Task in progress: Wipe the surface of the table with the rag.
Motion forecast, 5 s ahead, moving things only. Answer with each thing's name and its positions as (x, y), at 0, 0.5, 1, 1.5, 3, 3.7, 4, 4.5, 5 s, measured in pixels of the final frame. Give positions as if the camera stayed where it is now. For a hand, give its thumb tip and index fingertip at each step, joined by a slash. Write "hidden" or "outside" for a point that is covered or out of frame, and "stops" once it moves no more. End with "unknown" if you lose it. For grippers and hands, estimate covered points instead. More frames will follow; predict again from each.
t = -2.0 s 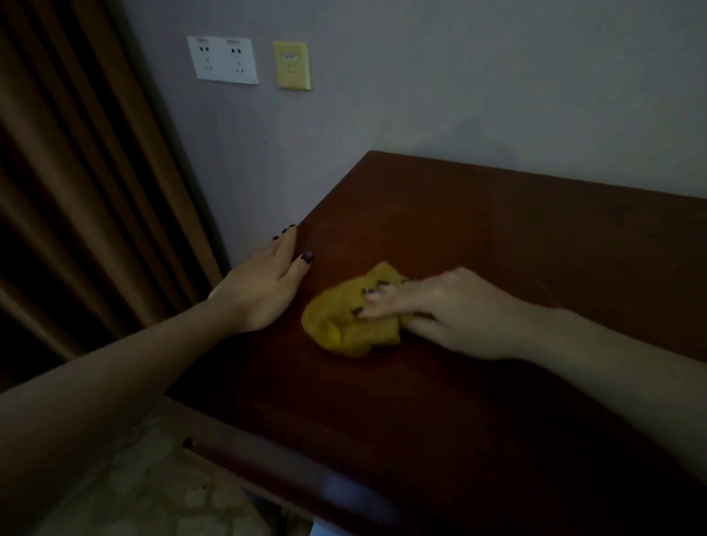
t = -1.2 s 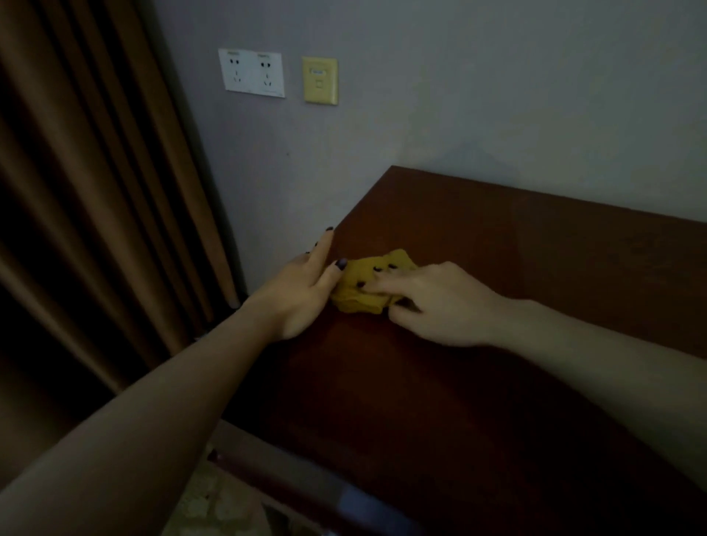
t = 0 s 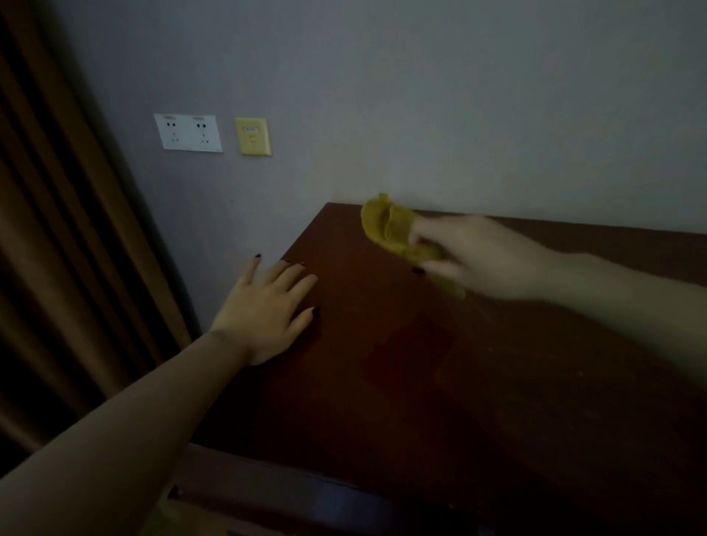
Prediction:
yellow rag: (400, 234) (411, 282) (416, 245) (430, 318) (430, 256) (415, 213) (421, 218) (416, 249) (406, 211)
left hand: (319, 302)/(317, 267) (369, 269)/(364, 250) (370, 271)/(363, 254) (381, 270)/(379, 242) (398, 262)/(390, 242) (399, 262)/(394, 240) (397, 261)/(392, 241) (398, 260)/(381, 239) (398, 261)/(382, 237)
right hand: (415, 270)/(417, 255) (433, 296)/(406, 282) (428, 259)/(415, 247) (462, 344)/(426, 318) (444, 268)/(422, 255) (425, 215)/(420, 211) (429, 227)/(418, 221) (440, 262)/(415, 247) (418, 213)/(411, 207)

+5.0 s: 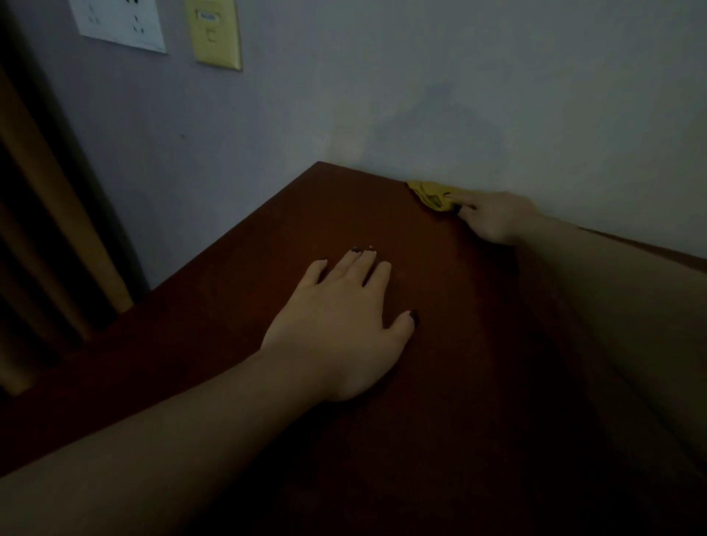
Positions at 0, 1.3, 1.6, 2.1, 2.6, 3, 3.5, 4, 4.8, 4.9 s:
yellow rag: (437, 196) (462, 212) (472, 236) (552, 516) (493, 302) (520, 398) (525, 490) (500, 337) (514, 375) (507, 332)
left hand: (417, 303)/(394, 243) (417, 306)/(392, 249) (417, 307)/(394, 254) (464, 364)/(445, 324) (447, 421)/(433, 330) (453, 427)/(420, 334) (453, 429)/(423, 334) (444, 413)/(423, 332) (459, 432)/(424, 339) (452, 421)/(426, 334)
right hand: (458, 202)/(447, 190) (480, 225)/(470, 218) (493, 258)/(469, 241) outside/(547, 516) (525, 333)/(487, 304) (552, 471)/(501, 394) outside/(510, 475) (535, 383)/(489, 349) (562, 416)/(514, 371) (539, 363)/(501, 330)

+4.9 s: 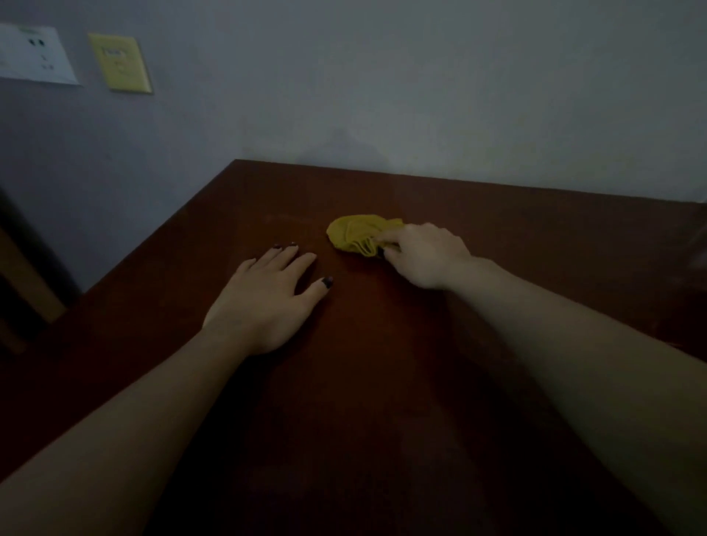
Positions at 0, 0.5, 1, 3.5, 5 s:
yellow rag: (365, 233) (371, 258) (376, 392) (358, 416) (260, 305)
left hand: (330, 273)/(317, 242) (329, 275)/(316, 244) (330, 283)/(313, 249) (268, 458)/(281, 333) (180, 302)/(155, 266)
right hand: (381, 244)/(364, 235) (390, 277)/(367, 261) (440, 432)/(392, 403) (408, 448)/(378, 421) (295, 318)/(252, 304)

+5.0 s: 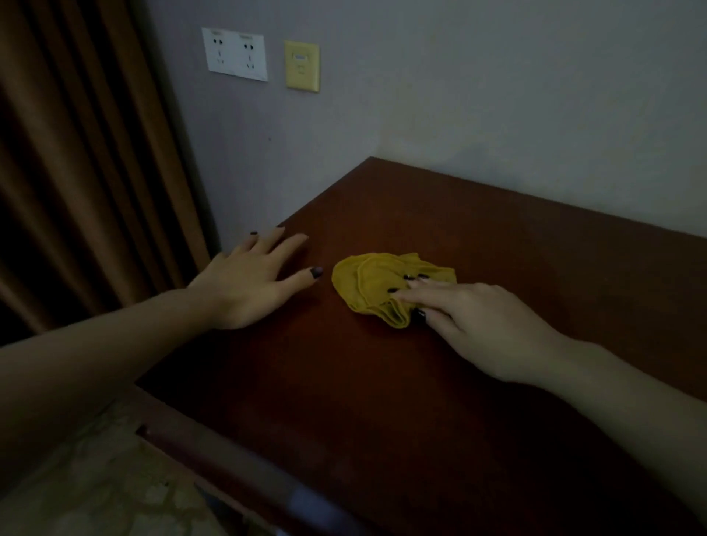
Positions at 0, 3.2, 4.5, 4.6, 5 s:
yellow rag: (387, 285) (512, 382) (569, 465) (575, 474) (528, 285)
left hand: (327, 265)/(305, 233) (475, 332)/(482, 279) (497, 350)/(493, 292) (495, 346)/(495, 288) (486, 320)/(491, 266)
right hand: (415, 305)/(379, 283) (576, 413)/(532, 377) unknown

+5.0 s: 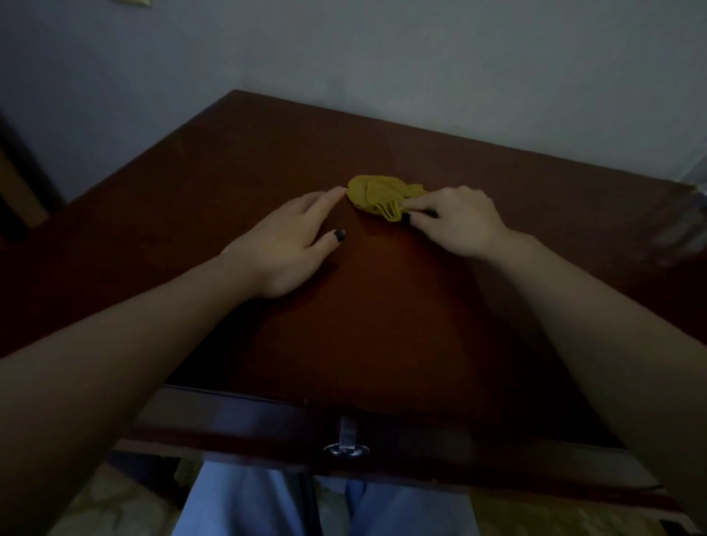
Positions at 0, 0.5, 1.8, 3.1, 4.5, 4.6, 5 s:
yellow rag: (384, 196) (377, 378) (455, 342) (412, 143) (395, 143) (391, 136) (391, 125)
left hand: (345, 226)/(346, 179) (345, 229)/(346, 202) (347, 233)/(342, 196) (353, 177)/(344, 149) stops
right hand: (407, 211)/(391, 200) (448, 403)/(407, 372) (498, 289)/(454, 262) (424, 161)/(408, 144) (393, 152)/(379, 142) (388, 142)/(378, 132) (389, 132)/(381, 122)

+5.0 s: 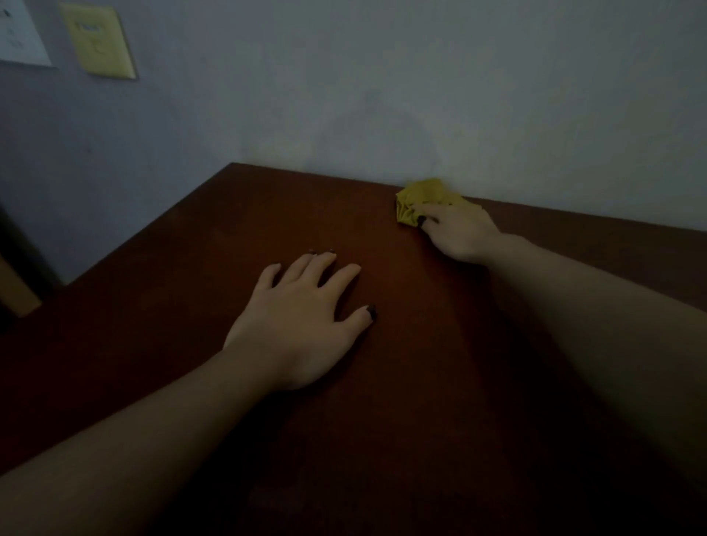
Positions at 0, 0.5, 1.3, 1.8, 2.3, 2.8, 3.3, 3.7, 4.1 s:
yellow rag: (426, 201) (432, 272) (386, 190) (475, 208) (443, 285) (394, 202) (473, 204) (549, 285) (538, 282)
left hand: (374, 299)/(363, 250) (373, 300)/(360, 253) (375, 298)/(364, 247) (374, 298)/(361, 251) (376, 299)/(360, 253) (377, 298)/(364, 248) (376, 300)/(364, 252) (379, 298)/(384, 243) (479, 293)/(470, 248)
right hand: (424, 211)/(412, 196) (431, 310)/(404, 275) (365, 199)/(367, 194) (469, 217)/(465, 217) (434, 316)/(411, 284) (375, 218)/(375, 203) (462, 210)/(459, 226) (539, 315)/(513, 288) (530, 311)/(500, 280)

